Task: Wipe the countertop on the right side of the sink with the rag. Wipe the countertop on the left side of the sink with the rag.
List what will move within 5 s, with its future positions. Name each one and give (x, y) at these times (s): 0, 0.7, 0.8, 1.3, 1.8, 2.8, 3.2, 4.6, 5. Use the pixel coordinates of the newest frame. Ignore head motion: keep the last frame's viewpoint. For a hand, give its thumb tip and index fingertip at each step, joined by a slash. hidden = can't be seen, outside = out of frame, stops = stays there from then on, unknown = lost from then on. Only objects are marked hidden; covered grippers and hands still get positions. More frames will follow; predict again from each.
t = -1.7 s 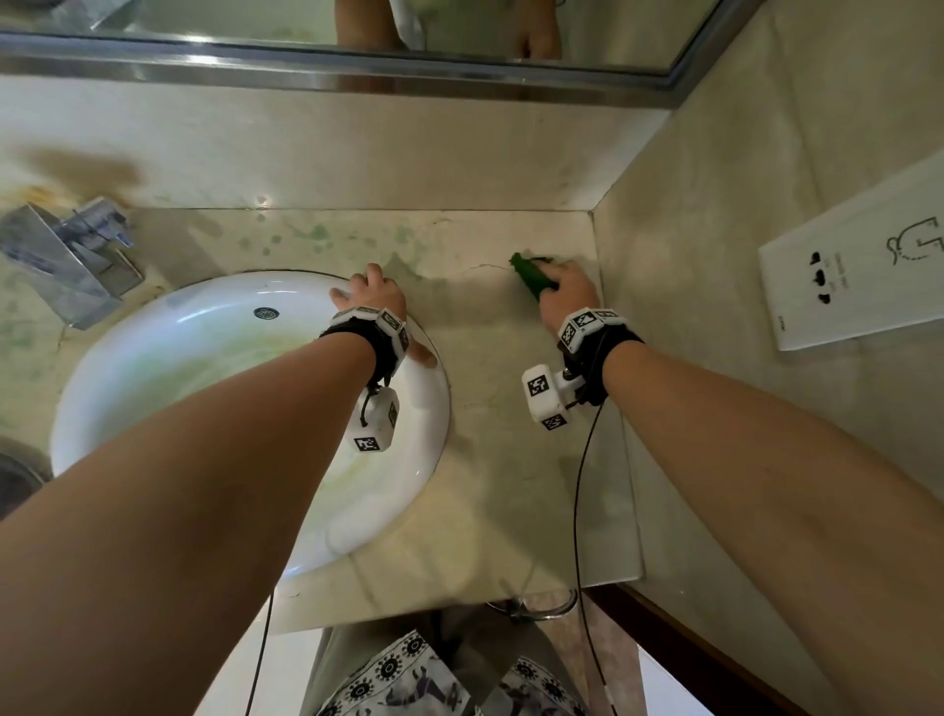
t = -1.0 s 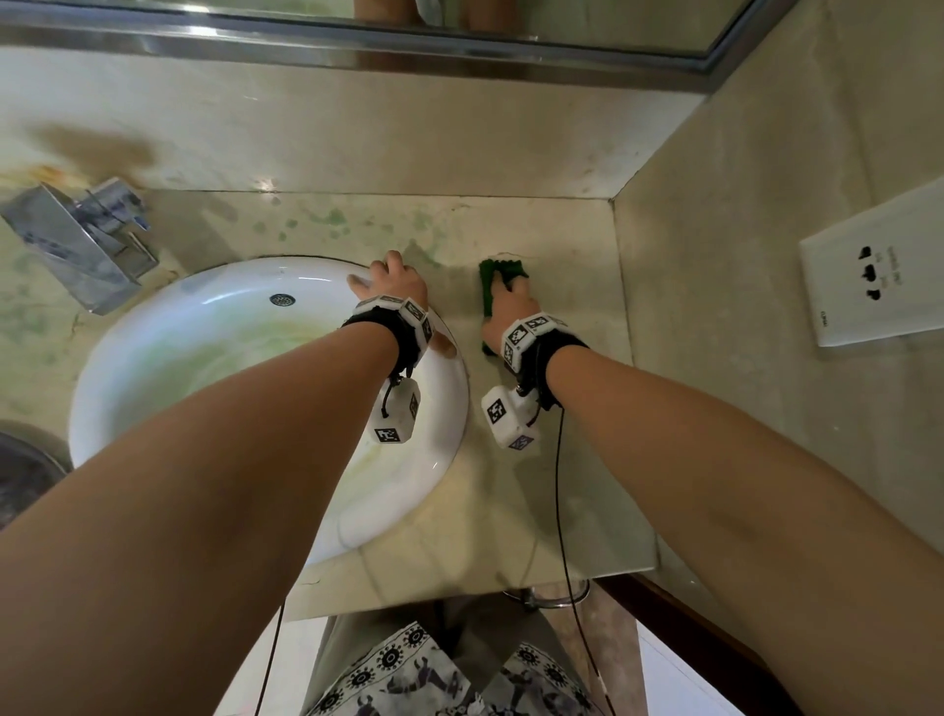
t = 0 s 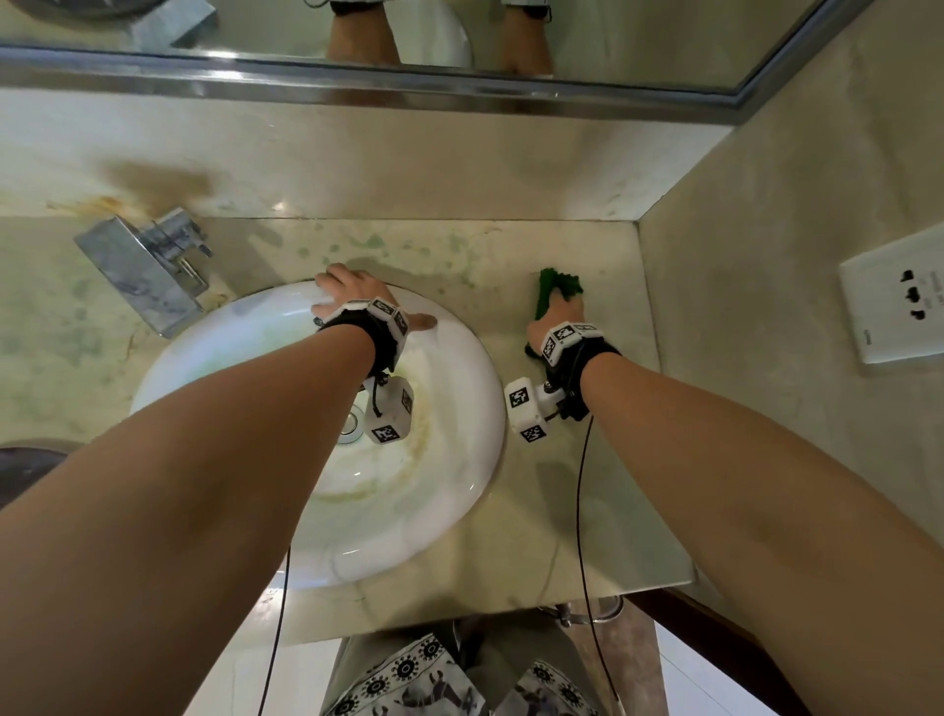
green rag: (555, 286) (478, 248) (471, 243) (542, 242) (483, 227) (491, 294) (509, 259) (531, 230) (529, 231)
left hand: (440, 317)/(349, 285) (455, 313)/(355, 283) (456, 313)/(358, 287) (454, 314)/(362, 286) (455, 313)/(356, 284) (460, 312)/(435, 250) (498, 281)/(494, 254) (494, 167)/(525, 203) (525, 231)/(520, 196)
right hand: (540, 323)/(559, 297) (459, 287)/(482, 249) (454, 284)/(472, 243) (545, 249)/(542, 232) (493, 261)/(478, 230) (530, 295)/(479, 284) (533, 251)/(504, 203) (570, 216)/(548, 204) (529, 213)/(529, 206)

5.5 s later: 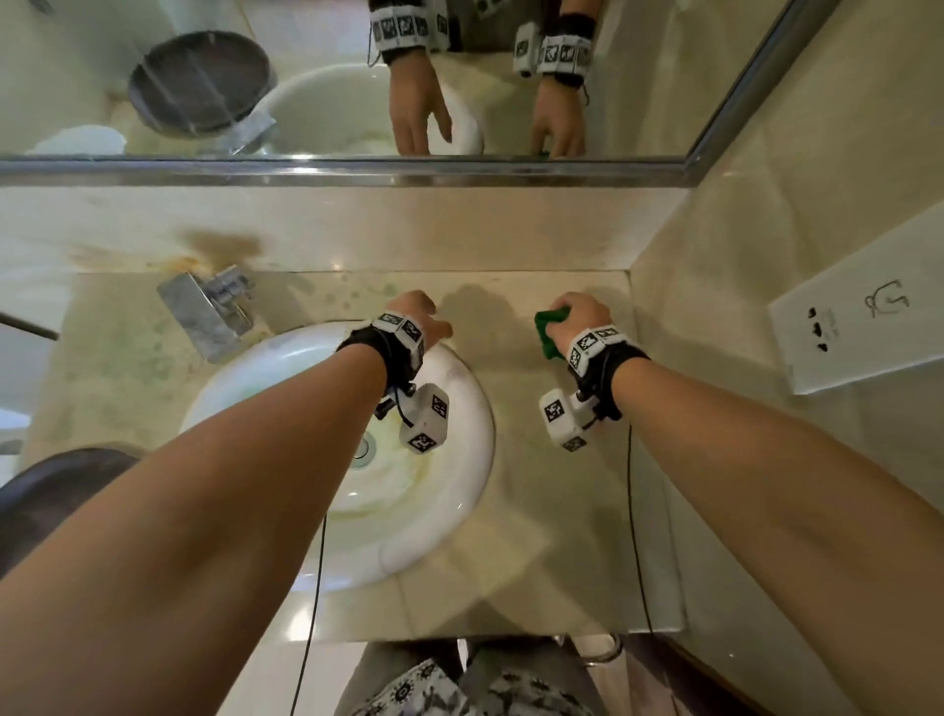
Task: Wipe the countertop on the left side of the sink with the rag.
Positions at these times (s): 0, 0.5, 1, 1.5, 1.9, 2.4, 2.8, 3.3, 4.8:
green rag: (547, 328) (508, 307) (510, 371) (496, 313) (480, 289) (409, 283) (427, 323) (483, 316) (404, 283)
left hand: (455, 328)/(434, 313) (436, 342)/(362, 316) (437, 353)/(375, 322) (437, 348)/(372, 324) (380, 334)/(309, 321) (384, 329)/(317, 318) (384, 327)/(318, 311) (385, 331)/(318, 308) (391, 329)/(321, 316)
right hand: (553, 327)/(548, 316) (507, 300)/(514, 294) (519, 377)/(502, 362) (493, 326)/(501, 304) (479, 296)/(490, 288) (415, 288)/(408, 278) (443, 315)/(417, 321) (484, 305)/(485, 301) (396, 293)/(411, 291)

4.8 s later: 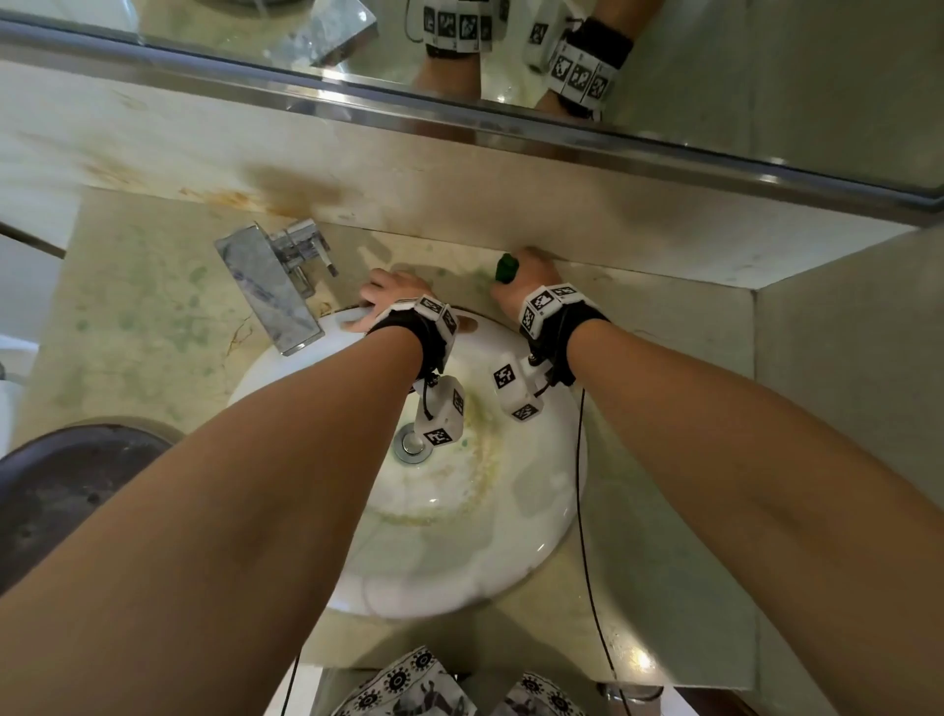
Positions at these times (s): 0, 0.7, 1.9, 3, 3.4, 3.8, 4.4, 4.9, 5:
green rag: (506, 269) (496, 303) (407, 264) (381, 279) (382, 329) (363, 404) (250, 457) (77, 402) (64, 398)
left hand: (482, 323)/(393, 289) (457, 330)/(393, 291) (279, 366)/(279, 341) (278, 361)/(281, 342) (292, 382)/(288, 352) (345, 433)/(326, 371) (228, 428)/(240, 414) (28, 432)/(67, 372) (28, 422)/(47, 377)
right hand: (497, 281)/(509, 278) (502, 304)/(484, 300) (424, 268)/(400, 257) (396, 293)/(376, 268) (392, 335)/(380, 311) (378, 415)/(372, 379) (221, 457)/(237, 425) (71, 351)/(98, 351) (72, 339)/(88, 345)

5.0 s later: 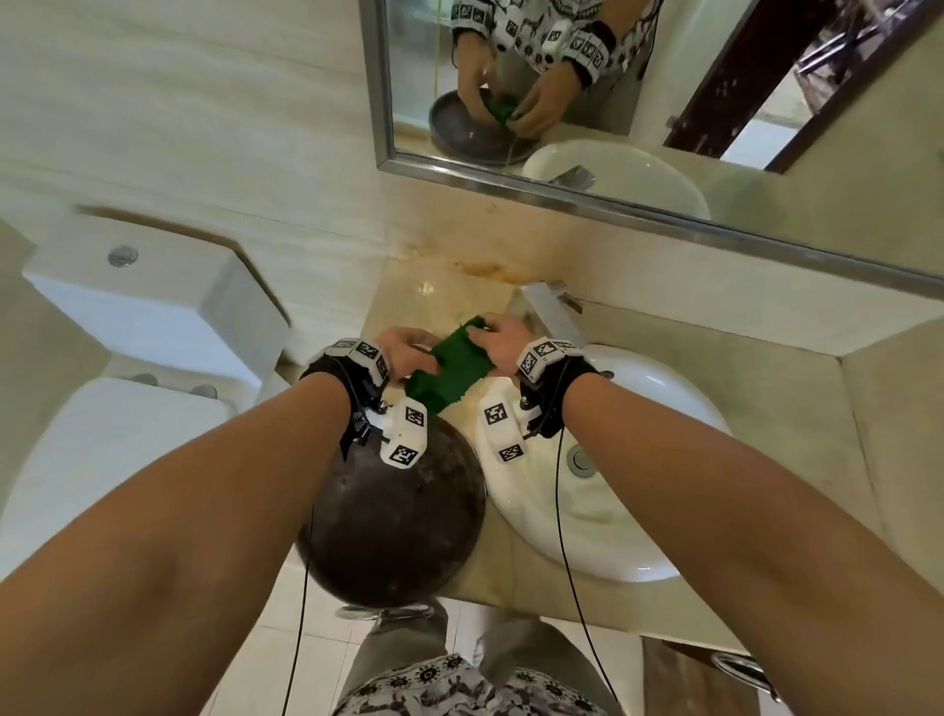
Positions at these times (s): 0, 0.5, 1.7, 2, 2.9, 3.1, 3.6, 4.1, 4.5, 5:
green rag: (450, 366) (413, 338) (416, 337) (435, 341) (432, 353) (449, 366) (456, 372) (470, 372) (455, 345) (484, 352)
left hand: (438, 375)/(445, 351) (402, 337)/(402, 328) (422, 378)/(418, 345) (438, 386)/(437, 355) (429, 393)/(432, 366) (435, 386)/(447, 378) (427, 394)/(458, 375) (453, 400)/(468, 372) (444, 377)/(454, 349) (469, 382)/(487, 354)
right hand: (466, 329)/(464, 336) (496, 355)/(487, 338) (485, 412)/(519, 353) (484, 413)/(520, 353) (478, 439)/(504, 364) (478, 438)/(505, 363) (471, 432)/(500, 361) (468, 431)/(498, 359) (469, 429)/(503, 358) (468, 430)/(506, 359)

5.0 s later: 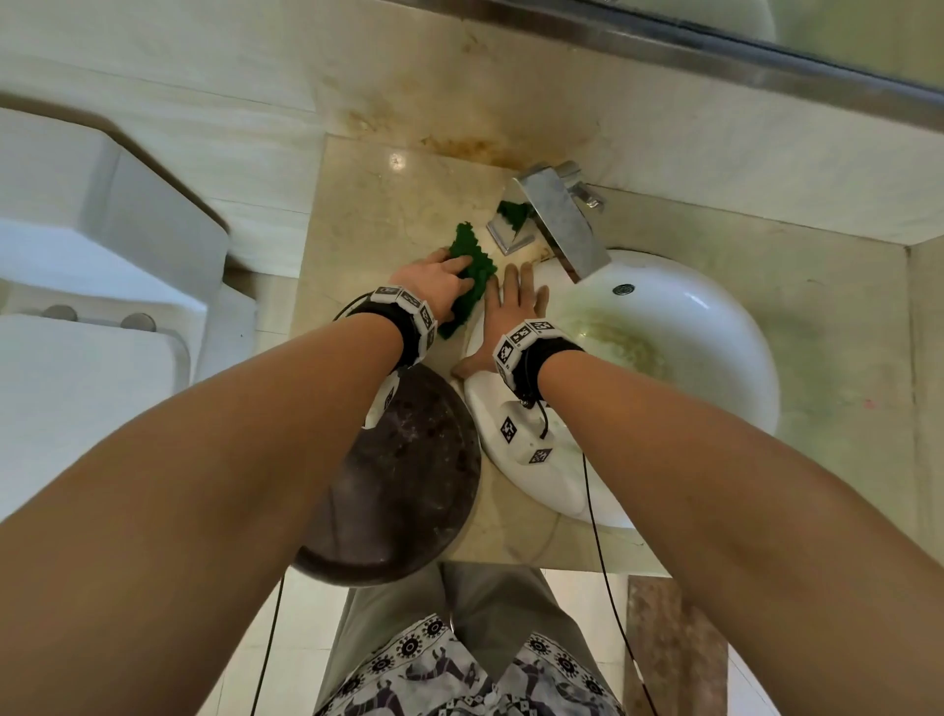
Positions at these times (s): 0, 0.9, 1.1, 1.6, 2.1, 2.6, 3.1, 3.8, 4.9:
green rag: (469, 270) (380, 255) (363, 232) (337, 238) (360, 170) (426, 195) (387, 188) (443, 209) (433, 258)
left hand: (451, 313)/(473, 272) (367, 307)/(379, 271) (359, 283)/(362, 253) (343, 286)/(340, 253) (358, 228)/(361, 196) (408, 243)/(429, 209) (375, 237)/(386, 199) (413, 248)/(450, 221) (423, 281)/(393, 242)
right hand: (454, 374)/(498, 276) (451, 353)/(474, 254) (442, 342)/(475, 247) stops

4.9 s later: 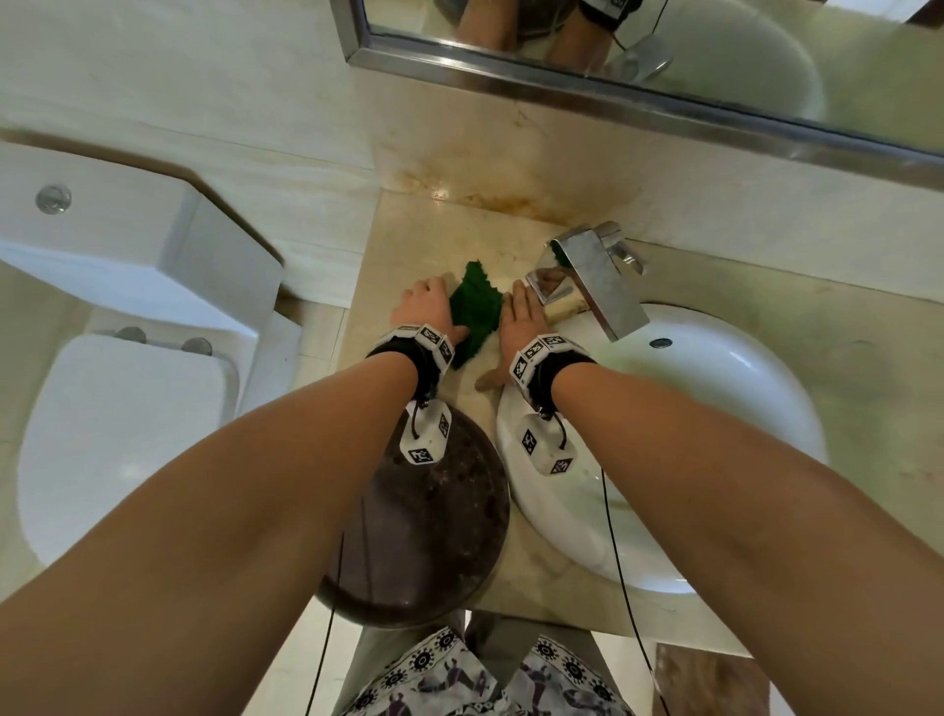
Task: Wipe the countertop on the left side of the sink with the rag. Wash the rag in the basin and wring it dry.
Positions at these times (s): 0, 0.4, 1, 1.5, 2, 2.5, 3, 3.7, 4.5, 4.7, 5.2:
green rag: (474, 307) (480, 310) (564, 299) (778, 389) (841, 435) (786, 435) (738, 416) (735, 376) (744, 412) (746, 421) (762, 429)
left hand: (463, 329)/(436, 291) (453, 329)/(454, 304) (575, 306)/(576, 273) (813, 392)/(804, 318) (865, 500)/(861, 461) (813, 441)/(810, 455) (765, 440)/(777, 431) (712, 389)/(694, 375) (735, 392)/(713, 386) (738, 392)/(717, 389) (760, 400)/(728, 395)
right hand: (474, 385)/(511, 292) (504, 356)/(510, 334) (549, 331)/(564, 299) (784, 405)/(762, 363) (854, 446)/(865, 404) (820, 425)/(777, 362) (772, 418)/(763, 367) (749, 402)/(761, 398) (752, 454)/(778, 446) (757, 462)/(796, 447) (745, 479)/(800, 463)

